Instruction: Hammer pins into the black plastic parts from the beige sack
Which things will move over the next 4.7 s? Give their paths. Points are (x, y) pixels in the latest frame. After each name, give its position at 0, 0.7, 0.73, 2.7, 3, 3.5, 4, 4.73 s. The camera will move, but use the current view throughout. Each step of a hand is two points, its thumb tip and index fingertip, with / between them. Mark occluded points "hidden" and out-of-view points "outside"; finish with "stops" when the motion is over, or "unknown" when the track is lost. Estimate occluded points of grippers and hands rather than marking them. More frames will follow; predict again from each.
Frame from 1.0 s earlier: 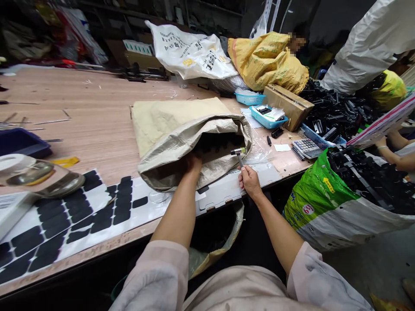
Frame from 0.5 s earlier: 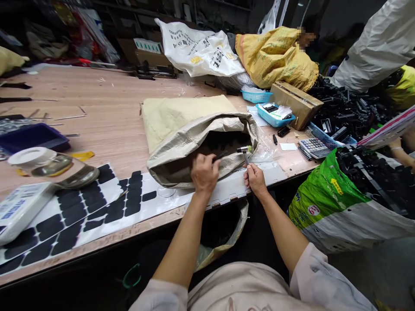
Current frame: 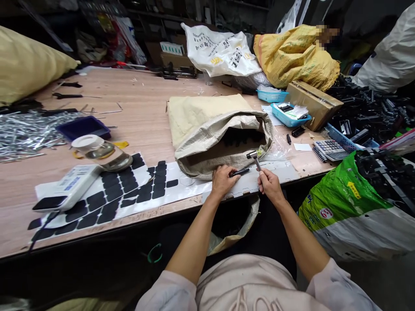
small hammer with yellow tip: (257, 162) (249, 175) (249, 177) (260, 154) (260, 154) (253, 173) (249, 176) (258, 156)
black plastic part: hidden hidden hidden (224, 149) (237, 173) (237, 173) (236, 174) (239, 179)
left hand: (237, 176)/(237, 172) (238, 176)/(238, 174) (238, 176)/(238, 174) (233, 155)/(230, 152) (240, 177)/(238, 173) (238, 177)/(238, 173) (239, 177)/(239, 173) (241, 182)/(240, 180)
right hand: (259, 171)/(254, 171) (254, 184)/(249, 181) (253, 185)/(248, 181) (259, 158)/(257, 162) (259, 158)/(257, 161) (258, 183)/(255, 174) (254, 185)/(250, 176) (258, 159)/(256, 162)

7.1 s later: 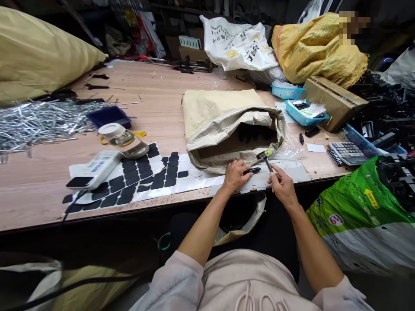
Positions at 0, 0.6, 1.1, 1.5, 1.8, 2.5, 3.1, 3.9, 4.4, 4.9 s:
small hammer with yellow tip: (268, 165) (266, 173) (260, 174) (268, 155) (271, 153) (271, 153) (271, 153) (265, 171) (259, 177) (273, 152)
black plastic part: (251, 170) (249, 169) (248, 169) (250, 169) (248, 196) hidden hidden hidden hidden hidden
black plastic part: hidden hidden hidden hidden hidden hidden (252, 160) (247, 172) stops
left hand: (251, 173)/(251, 169) (250, 172)/(252, 167) (250, 171)/(253, 166) (250, 171)/(251, 167) (248, 197)/(249, 194) (251, 136)/(248, 136) (254, 161)/(253, 158) (248, 175)/(249, 170) stops
right hand: (271, 173)/(269, 165) (270, 181)/(266, 170) (266, 181)/(262, 171) (268, 159)/(266, 156) (270, 158)/(268, 159) (270, 158)/(266, 160) (270, 159)/(267, 160) (269, 183)/(266, 171) (264, 185)/(260, 174) (271, 156)/(268, 156)

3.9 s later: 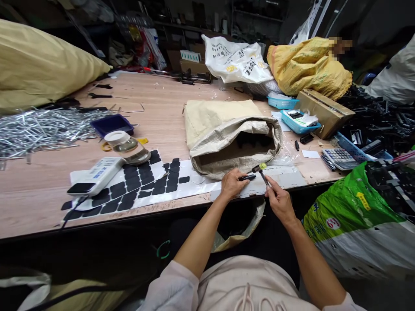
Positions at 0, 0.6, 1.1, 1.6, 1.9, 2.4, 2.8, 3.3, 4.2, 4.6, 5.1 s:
small hammer with yellow tip: (263, 176) (258, 182) (271, 158) (269, 159) (270, 157) (270, 157) (270, 158) (264, 177) (270, 157) stops
black plastic part: hidden hidden hidden hidden hidden hidden (249, 175) (249, 175) (250, 175) (243, 214) hidden
left hand: (247, 181)/(248, 176) (248, 180)/(249, 176) (247, 180)/(248, 177) (244, 210)/(245, 202) (247, 147)/(240, 146) (242, 144)/(238, 144) (249, 179)/(249, 175) (249, 179)/(249, 175) (249, 179)/(248, 176) (246, 212)/(246, 204) (243, 137)/(241, 135)
right hand: (267, 188)/(264, 176) (263, 189)/(259, 179) (269, 162)/(266, 162) (269, 163)/(267, 163) (270, 162)/(267, 163) (270, 162)/(267, 164) (270, 164)/(268, 167) (268, 185)/(264, 175) (270, 163)/(267, 163) stops

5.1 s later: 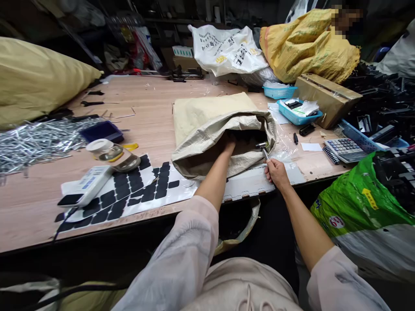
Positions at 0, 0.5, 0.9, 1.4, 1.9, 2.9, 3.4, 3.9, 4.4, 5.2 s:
small hammer with yellow tip: (266, 155) (266, 156) (267, 161) (257, 176) (255, 175) (266, 157) (266, 158) (266, 158) (266, 157) (257, 178)
black plastic part: hidden (243, 157) (244, 173) (243, 173) (243, 173) hidden hidden hidden hidden hidden
left hand: (236, 133)/(233, 132) (244, 158)/(243, 155) (243, 177)/(244, 172) (243, 177)/(244, 173) (243, 177)/(244, 173) (232, 192)/(232, 185) unknown
right hand: (265, 160)/(264, 163) (265, 159)/(264, 163) (267, 170)/(263, 169) (261, 185)/(257, 174) (258, 183)/(255, 174) (266, 164)/(263, 163) (265, 163)/(262, 164) (265, 163)/(263, 165) (265, 163)/(263, 164) (262, 186)/(258, 175)

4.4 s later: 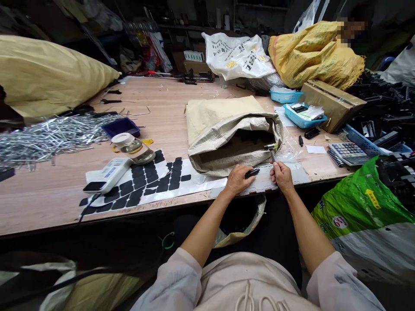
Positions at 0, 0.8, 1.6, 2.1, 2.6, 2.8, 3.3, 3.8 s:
small hammer with yellow tip: (272, 156) (263, 175) (271, 155) (270, 155) (272, 155) (271, 154) (271, 158) (264, 172)
left hand: (252, 176)/(254, 171) (250, 175)/(252, 170) (251, 176)/(252, 172) (250, 194)/(249, 188) (229, 149)/(228, 143) (235, 150)/(235, 146) (249, 174)/(248, 171) (250, 174)/(249, 171)
right hand: (272, 162)/(269, 163) (268, 182)/(265, 172) (270, 160)/(268, 158) (270, 160)/(268, 163) (271, 160)/(269, 162) (271, 160)/(269, 161) (271, 165)/(268, 164) (269, 180)/(266, 170)

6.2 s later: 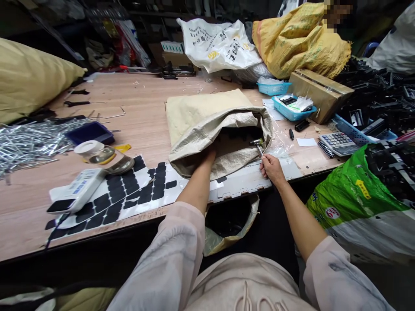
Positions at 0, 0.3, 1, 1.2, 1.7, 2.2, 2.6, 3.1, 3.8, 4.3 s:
small hammer with yellow tip: (260, 151) (260, 152) (260, 169) (260, 168) (253, 171) (264, 152) (263, 152) (263, 151) (264, 152) (259, 163)
black plastic part: hidden (226, 151) (242, 169) (241, 168) (240, 169) (242, 169) (237, 208) hidden hidden hidden
right hand: (259, 156)/(258, 158) (259, 156)/(259, 159) (263, 177)/(261, 169) (263, 177)/(261, 166) (257, 180)/(254, 170) (262, 157)/(261, 154) (263, 157)/(262, 154) (264, 157)/(262, 156) (264, 157)/(263, 157) (261, 172)/(259, 165)

